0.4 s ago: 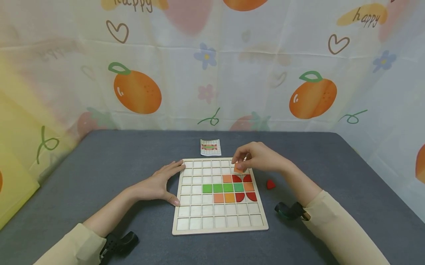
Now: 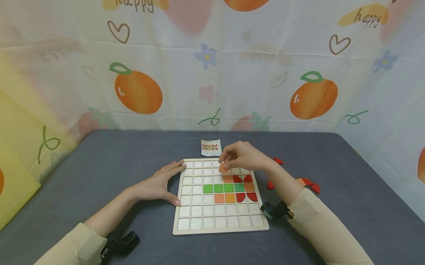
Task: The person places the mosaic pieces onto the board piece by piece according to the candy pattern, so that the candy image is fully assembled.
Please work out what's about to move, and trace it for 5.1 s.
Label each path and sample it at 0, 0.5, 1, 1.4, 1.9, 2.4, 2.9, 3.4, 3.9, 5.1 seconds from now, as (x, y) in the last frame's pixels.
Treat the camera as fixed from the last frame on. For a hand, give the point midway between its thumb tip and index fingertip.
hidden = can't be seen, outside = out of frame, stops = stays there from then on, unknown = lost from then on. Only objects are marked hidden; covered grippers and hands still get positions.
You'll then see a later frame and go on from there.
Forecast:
orange square tile: (223, 169) (217, 178) stops
red quarter-circle tile: (279, 160) (279, 160) (279, 160) (279, 160) (279, 160) (279, 160) (279, 160) (279, 160) (276, 159) (262, 156)
right hand: (217, 166) (212, 174) (212, 176) (212, 177) (213, 169) (225, 161) (252, 149) (267, 154) (270, 161) (258, 157)

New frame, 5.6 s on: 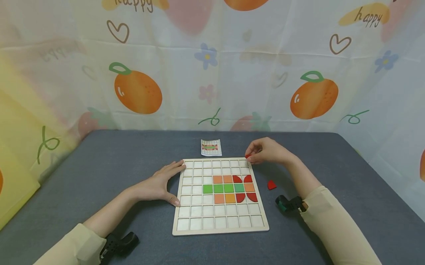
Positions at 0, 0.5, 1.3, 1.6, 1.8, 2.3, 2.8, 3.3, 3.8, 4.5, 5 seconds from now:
red quarter-circle tile: (248, 156) (229, 162) (208, 179) stops
right hand: (243, 158) (225, 160) (203, 175) (203, 177) (203, 178) (205, 170) (222, 163) (243, 167) (258, 175) (266, 185) (267, 182)

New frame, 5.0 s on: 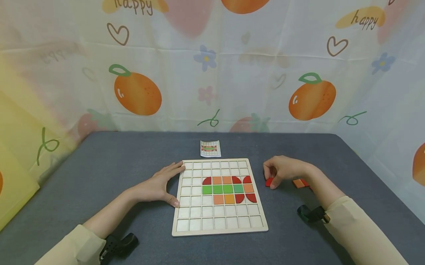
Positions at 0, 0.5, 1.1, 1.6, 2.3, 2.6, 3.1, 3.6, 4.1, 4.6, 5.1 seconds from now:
red quarter-circle tile: (269, 183) (265, 178) (251, 173) (229, 179) (208, 193) (207, 199) stops
right hand: (266, 183) (260, 180) (246, 174) (224, 180) (203, 191) (202, 196) (201, 196) (201, 197) (202, 191) (225, 168) (255, 165)

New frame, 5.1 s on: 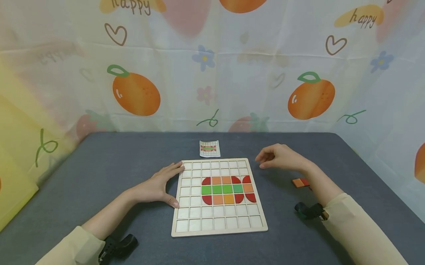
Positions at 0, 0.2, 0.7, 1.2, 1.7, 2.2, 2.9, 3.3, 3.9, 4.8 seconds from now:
orange square tile: (298, 183) (298, 183) (298, 183) (298, 183) (294, 177) (282, 175) (251, 176) (233, 178) (211, 180) (195, 190)
right hand: (254, 165) (267, 167) (286, 176) (291, 183) (287, 178) (272, 174) (242, 175) (226, 178) (205, 180) (189, 188)

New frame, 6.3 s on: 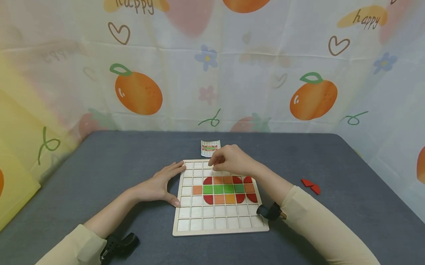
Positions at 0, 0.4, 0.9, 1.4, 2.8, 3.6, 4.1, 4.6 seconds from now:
red quarter-circle tile: (307, 183) (307, 183) (307, 183) (307, 183) (303, 175) (285, 168) (262, 164) (240, 164)
right hand: (208, 167) (234, 158) (271, 161) (294, 172) (299, 175) (277, 165) (256, 162) (234, 162)

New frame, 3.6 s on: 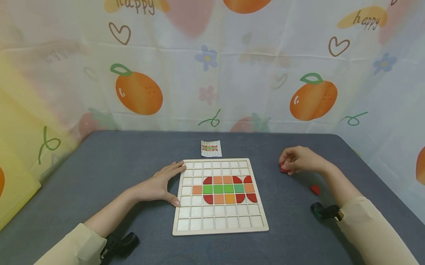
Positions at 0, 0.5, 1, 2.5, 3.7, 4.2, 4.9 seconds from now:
red quarter-circle tile: (284, 169) (262, 164) (240, 164) (196, 176) (197, 181) stops
right hand: (277, 166) (256, 162) (234, 162) (191, 174) (192, 174) (203, 162) (239, 161)

